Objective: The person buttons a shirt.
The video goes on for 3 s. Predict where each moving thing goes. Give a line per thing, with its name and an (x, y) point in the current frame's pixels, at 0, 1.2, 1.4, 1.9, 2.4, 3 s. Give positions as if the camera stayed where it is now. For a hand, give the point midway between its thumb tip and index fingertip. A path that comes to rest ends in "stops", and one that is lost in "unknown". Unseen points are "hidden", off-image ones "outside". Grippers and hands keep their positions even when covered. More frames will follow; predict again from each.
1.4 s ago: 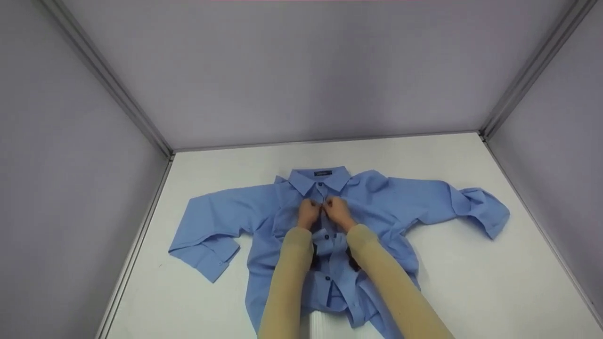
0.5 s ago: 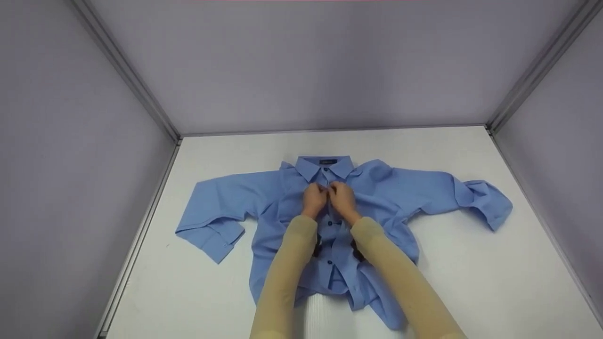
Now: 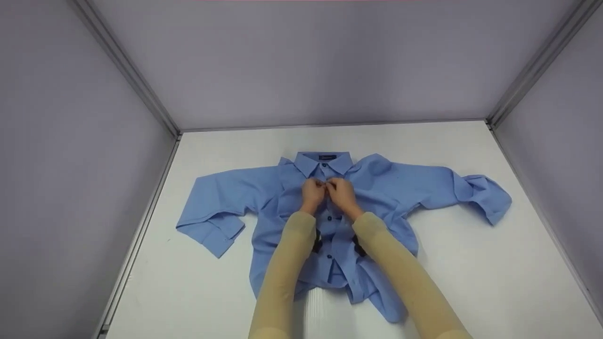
left hand: (322, 187) (322, 188) (319, 188) (320, 183) (321, 181) (311, 192)

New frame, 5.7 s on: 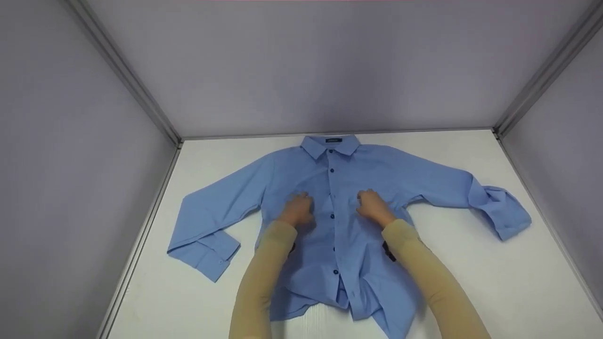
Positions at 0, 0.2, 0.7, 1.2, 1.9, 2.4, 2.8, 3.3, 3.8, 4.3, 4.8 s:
left hand: (310, 209) (327, 207) (329, 204) (329, 204) (331, 198) (333, 197) (332, 196) (329, 198) (328, 200) (331, 197) (330, 194)
right hand: (355, 204) (343, 198) (337, 199) stops

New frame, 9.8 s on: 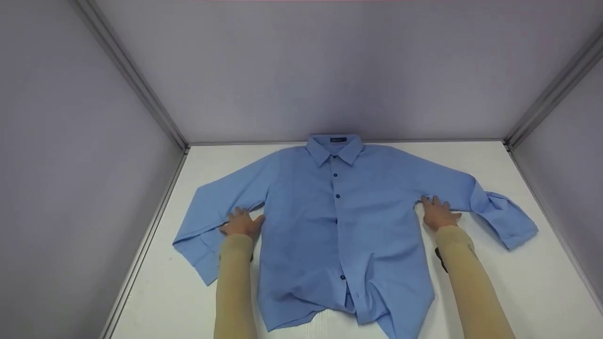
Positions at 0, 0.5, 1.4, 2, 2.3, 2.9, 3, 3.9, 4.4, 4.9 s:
left hand: (252, 213) (270, 220) (290, 239) (336, 223) (337, 217) (334, 217) (334, 220) (330, 227) stops
right hand: (425, 204) (399, 215) (383, 233) (343, 226) (352, 225) (351, 224) (349, 224) (344, 223) (344, 224) (339, 226)

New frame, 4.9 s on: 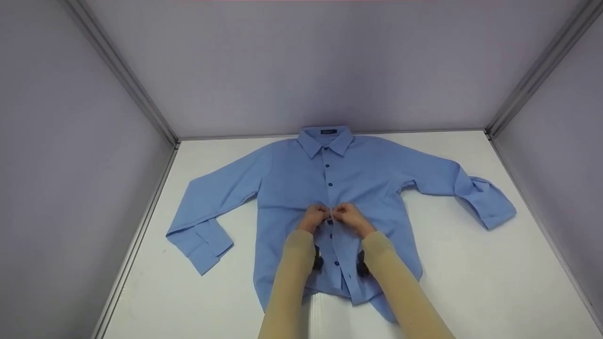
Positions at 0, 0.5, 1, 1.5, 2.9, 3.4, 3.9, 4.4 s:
left hand: (324, 216) (330, 214) (326, 214) (324, 217) (320, 222) (289, 239) (287, 235) (294, 245)
right hand: (333, 214) (331, 217) (332, 217) (333, 216) (344, 215) (370, 230) (370, 225) (369, 232)

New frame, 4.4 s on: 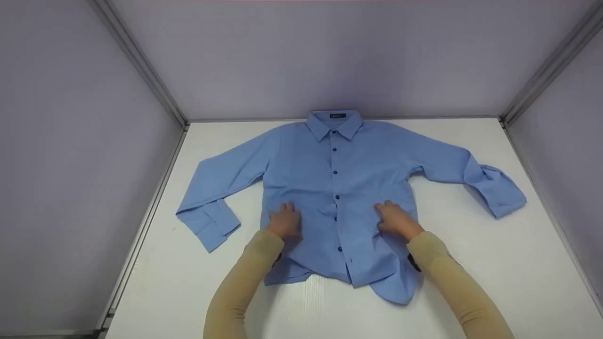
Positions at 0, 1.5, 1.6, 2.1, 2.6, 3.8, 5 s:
left hand: (299, 226) (331, 224) stops
right hand: (375, 216) (342, 221) (343, 220) (346, 221) (346, 223) (344, 223) (338, 228)

